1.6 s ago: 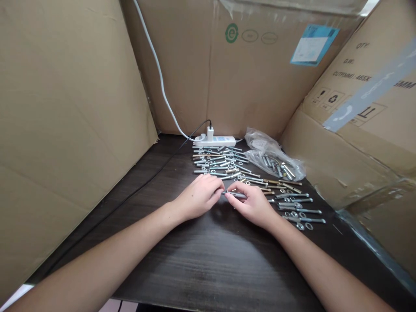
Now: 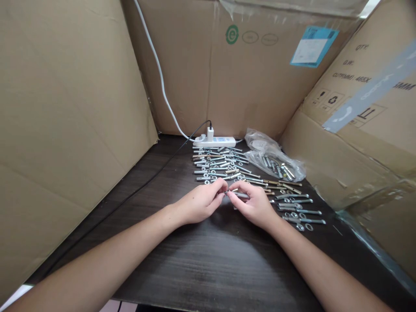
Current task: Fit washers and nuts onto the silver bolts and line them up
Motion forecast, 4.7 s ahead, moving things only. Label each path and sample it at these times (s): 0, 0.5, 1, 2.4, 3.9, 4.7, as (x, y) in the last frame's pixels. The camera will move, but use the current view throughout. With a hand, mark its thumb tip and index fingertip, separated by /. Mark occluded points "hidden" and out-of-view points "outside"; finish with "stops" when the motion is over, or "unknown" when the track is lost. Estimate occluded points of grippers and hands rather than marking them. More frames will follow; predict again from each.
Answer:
silver hex nut: hidden hidden (207, 183) (225, 188) (227, 192) (227, 196)
left hand: (223, 196)/(225, 197) (224, 199)/(225, 200) (204, 197)/(200, 193) (221, 195)/(227, 190) (226, 194)/(224, 198) (226, 197)/(222, 204)

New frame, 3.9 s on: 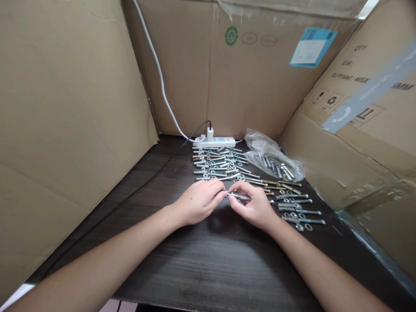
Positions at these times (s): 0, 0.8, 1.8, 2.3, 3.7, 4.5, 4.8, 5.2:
left hand: (225, 194)/(224, 198) (225, 196)/(221, 204) (227, 196)/(219, 209) (227, 202)/(227, 197) (227, 195)/(221, 204) (225, 195)/(225, 196) (226, 194)/(224, 201) (223, 201)/(227, 198)

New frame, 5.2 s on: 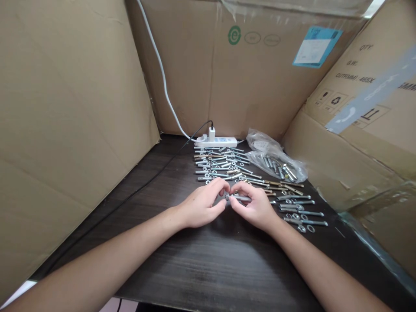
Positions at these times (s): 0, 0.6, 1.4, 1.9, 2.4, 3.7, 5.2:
right hand: (231, 200)/(231, 198) (232, 199)/(232, 197) (232, 200)/(232, 198) (232, 199)/(232, 198) (231, 199)/(232, 198) (232, 199)/(232, 199) (239, 189)/(233, 189)

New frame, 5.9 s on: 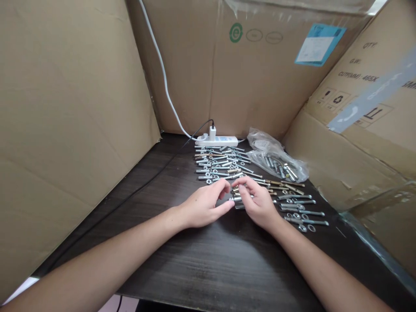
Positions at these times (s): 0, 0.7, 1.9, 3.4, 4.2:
left hand: (233, 204)/(229, 199) (233, 204)/(225, 205) (231, 199)/(228, 199) (231, 195)/(225, 203) (230, 195)/(227, 202)
right hand: (240, 188)/(233, 189) (233, 193)/(234, 203) (232, 202)/(232, 198) stops

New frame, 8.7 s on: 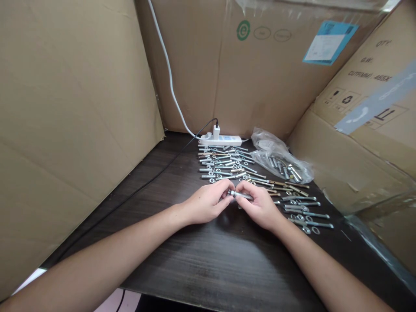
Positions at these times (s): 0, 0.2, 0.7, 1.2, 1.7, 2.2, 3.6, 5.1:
silver bolt: (242, 195) (242, 196) (242, 195) (245, 191) (281, 164) (277, 163) hidden hidden
silver hex nut: (232, 192) (232, 193) (233, 192) (235, 187) (274, 159) (272, 158) hidden hidden
silver bolt: hidden hidden hidden (219, 177) (219, 177) (219, 177) (223, 172) (228, 182)
left hand: (232, 198)/(233, 197) (233, 199)/(234, 197) (232, 197)/(233, 197) (229, 195)/(230, 190) (225, 196)/(227, 200) (222, 195)/(224, 200) (209, 176)/(211, 174) (227, 184)/(226, 184)
right hand: (238, 198)/(238, 200) (237, 199)/(236, 200) (237, 198)/(237, 199) (240, 194)/(240, 194) (277, 167)/(276, 166) (277, 161)/(280, 163) (239, 176)/(238, 175) (231, 187)/(227, 181)

